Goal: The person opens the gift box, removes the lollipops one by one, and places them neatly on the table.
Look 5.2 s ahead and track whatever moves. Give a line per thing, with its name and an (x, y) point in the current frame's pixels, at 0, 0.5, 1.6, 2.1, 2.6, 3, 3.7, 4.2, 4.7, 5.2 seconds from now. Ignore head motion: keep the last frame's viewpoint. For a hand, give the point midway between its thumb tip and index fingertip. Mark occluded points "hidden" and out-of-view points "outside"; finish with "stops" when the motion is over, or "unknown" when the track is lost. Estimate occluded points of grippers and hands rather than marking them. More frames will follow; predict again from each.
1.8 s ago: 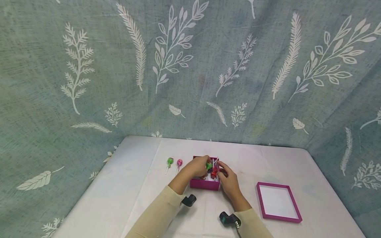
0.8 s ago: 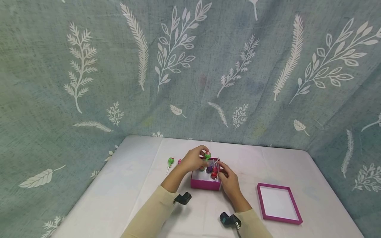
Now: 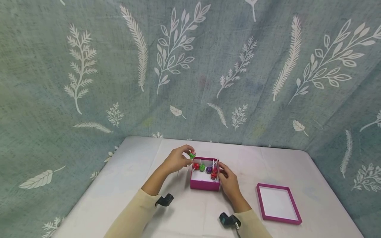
green lollipop: (192, 156) (179, 156) (164, 159) stops
left hand: (187, 156) (174, 156) (159, 159) (156, 159) (155, 160) (155, 160) (157, 154) (172, 155) (183, 155) (189, 156)

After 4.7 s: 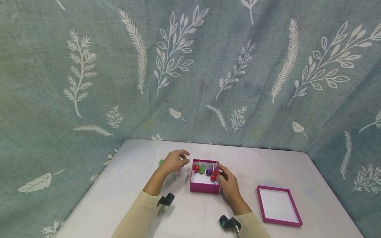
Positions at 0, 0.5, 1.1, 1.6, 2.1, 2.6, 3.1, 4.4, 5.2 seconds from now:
green lollipop: (202, 171) (202, 171) (202, 171) (202, 171) (202, 171) (201, 172) (203, 172) (203, 166) (197, 160)
left hand: (183, 157) (189, 158) (196, 163) (195, 166) (198, 166) (198, 170) (198, 172) (199, 166) (193, 160)

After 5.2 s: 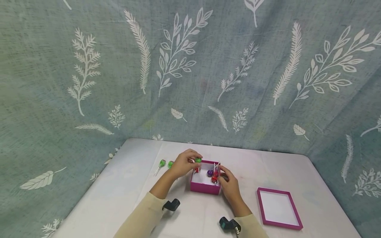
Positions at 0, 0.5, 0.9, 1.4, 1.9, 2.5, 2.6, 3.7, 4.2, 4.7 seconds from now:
green lollipop: (198, 161) (183, 157) (172, 157) (161, 155) (155, 158) (153, 160) stops
left hand: (194, 160) (179, 155) (167, 155) (156, 154) (150, 156) (148, 158) (148, 158) (147, 158) (148, 154) (156, 153)

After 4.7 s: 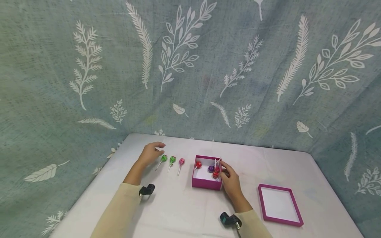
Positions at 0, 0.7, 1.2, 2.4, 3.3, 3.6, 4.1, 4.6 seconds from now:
red lollipop: (198, 165) (198, 165) (198, 165) hidden hidden hidden (207, 169) (207, 168)
left hand: (158, 148) (174, 150) (186, 152) (197, 166) (197, 169) (198, 169) (200, 169) (202, 167)

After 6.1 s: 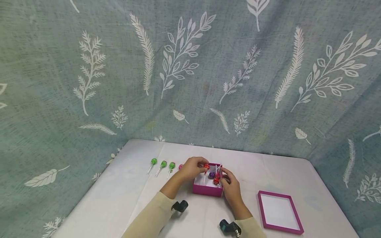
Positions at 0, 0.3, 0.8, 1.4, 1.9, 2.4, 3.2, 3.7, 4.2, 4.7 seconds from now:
red lollipop: (206, 167) (202, 165) (189, 163) (169, 157) (157, 155) (150, 154) (144, 157) (144, 159) (143, 159) hidden
left hand: (201, 166) (197, 164) (183, 162) (164, 157) (152, 154) (145, 153) (139, 157) (139, 158) (138, 158) (141, 153)

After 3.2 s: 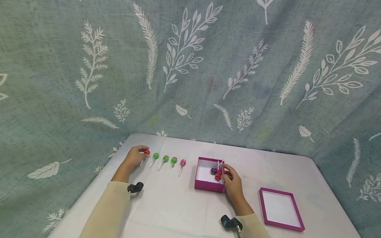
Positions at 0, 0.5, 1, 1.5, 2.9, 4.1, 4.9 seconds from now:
left hand: (141, 151) (140, 153) (140, 153) (143, 148) (192, 157) (207, 179) (208, 178)

